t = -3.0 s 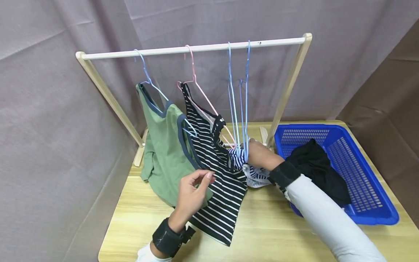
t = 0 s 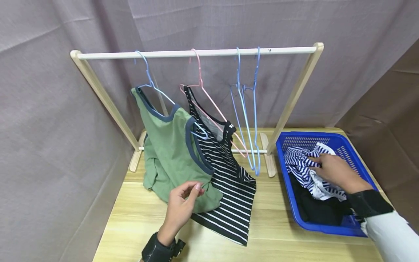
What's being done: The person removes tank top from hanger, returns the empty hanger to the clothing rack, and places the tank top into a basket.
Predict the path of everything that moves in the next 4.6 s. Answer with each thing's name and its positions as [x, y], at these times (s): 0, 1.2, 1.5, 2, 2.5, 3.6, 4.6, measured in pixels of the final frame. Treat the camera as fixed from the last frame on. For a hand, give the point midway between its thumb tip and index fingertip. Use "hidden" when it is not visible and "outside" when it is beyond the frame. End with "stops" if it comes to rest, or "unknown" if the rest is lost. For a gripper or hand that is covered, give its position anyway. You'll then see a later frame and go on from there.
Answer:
blue and white striped tank top: [313, 172] [306, 174] [306, 174] [305, 174] [306, 174] [322, 175] [322, 175]
left hand: [209, 185] [219, 189] [219, 188] [223, 183] [226, 177] [221, 163] [217, 162]
right hand: [315, 163] [309, 177] [309, 178] [309, 179] [308, 178] [302, 149] [258, 180]

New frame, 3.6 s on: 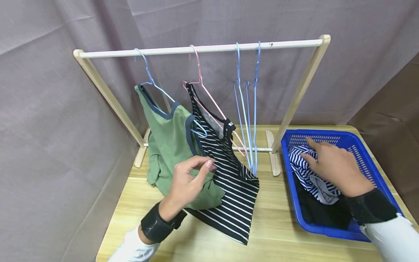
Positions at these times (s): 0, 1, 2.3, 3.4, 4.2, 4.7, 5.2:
black tank top with white stripes: [229, 178] [229, 178] [229, 178] [229, 183] [227, 188] [227, 194] [227, 197]
pink hanger: [210, 103] [210, 103] [210, 102] [208, 101] [206, 102] [207, 111] [210, 129]
left hand: [220, 162] [216, 161] [221, 101] [220, 98] [216, 97] [218, 110] [223, 132]
right hand: [308, 148] [258, 180] [259, 181] [257, 180] [258, 179] [257, 180] [254, 183]

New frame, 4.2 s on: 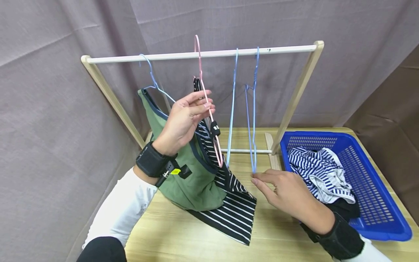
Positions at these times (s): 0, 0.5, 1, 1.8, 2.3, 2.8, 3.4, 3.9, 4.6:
black tank top with white stripes: [229, 188] [229, 193] [229, 196] [227, 200] [227, 202] [225, 202] stops
pink hanger: [208, 104] [209, 112] [212, 129] [221, 154] [222, 160] [222, 161] [222, 161] [221, 161] [217, 154]
left hand: [217, 99] [220, 111] [224, 132] [233, 157] [233, 163] [234, 164] [233, 163] [233, 163] [229, 159]
right hand: [258, 178] [258, 179] [255, 182] [252, 188] [249, 193] [243, 195] [240, 190] [241, 192] [245, 206]

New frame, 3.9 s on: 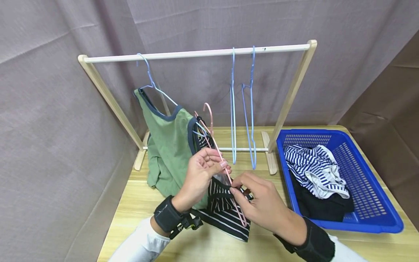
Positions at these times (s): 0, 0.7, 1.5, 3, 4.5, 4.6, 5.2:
pink hanger: [219, 159] [215, 152] [211, 160] [202, 174] [197, 185] [196, 185] [192, 186]
left hand: [231, 160] [227, 156] [221, 162] [209, 180] [203, 191] [202, 193] [197, 196]
right hand: [239, 188] [243, 202] [246, 212] [224, 145] [226, 133] [227, 133] [233, 138]

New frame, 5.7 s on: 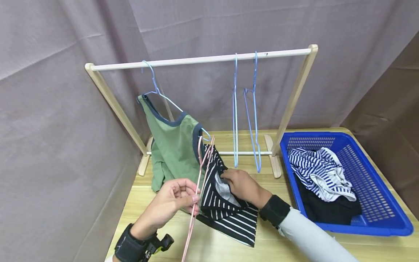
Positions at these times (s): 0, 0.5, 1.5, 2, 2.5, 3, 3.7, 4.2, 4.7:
pink hanger: [199, 189] [203, 186] [215, 170] [216, 143] [216, 116] [210, 106] [208, 113] [209, 113] [213, 112]
left hand: [207, 196] [211, 194] [224, 174] [225, 146] [226, 113] [221, 104] [219, 111] [215, 110] [200, 122]
right hand: [231, 177] [231, 198] [234, 202] [233, 203] [233, 202] [233, 201] [234, 204] stops

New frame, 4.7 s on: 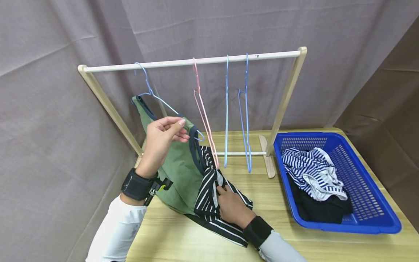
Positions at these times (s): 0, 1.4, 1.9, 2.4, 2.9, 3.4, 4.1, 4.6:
black tank top with white stripes: [213, 201] [214, 200] [216, 200] [216, 201] [215, 199] [213, 201] [215, 202] [229, 201]
left hand: [193, 123] [185, 183] [186, 184] [188, 185] [186, 185] [187, 185] stops
right hand: [229, 204] [225, 199] [223, 197] [221, 196] [218, 190] [217, 192] [218, 192] [235, 189]

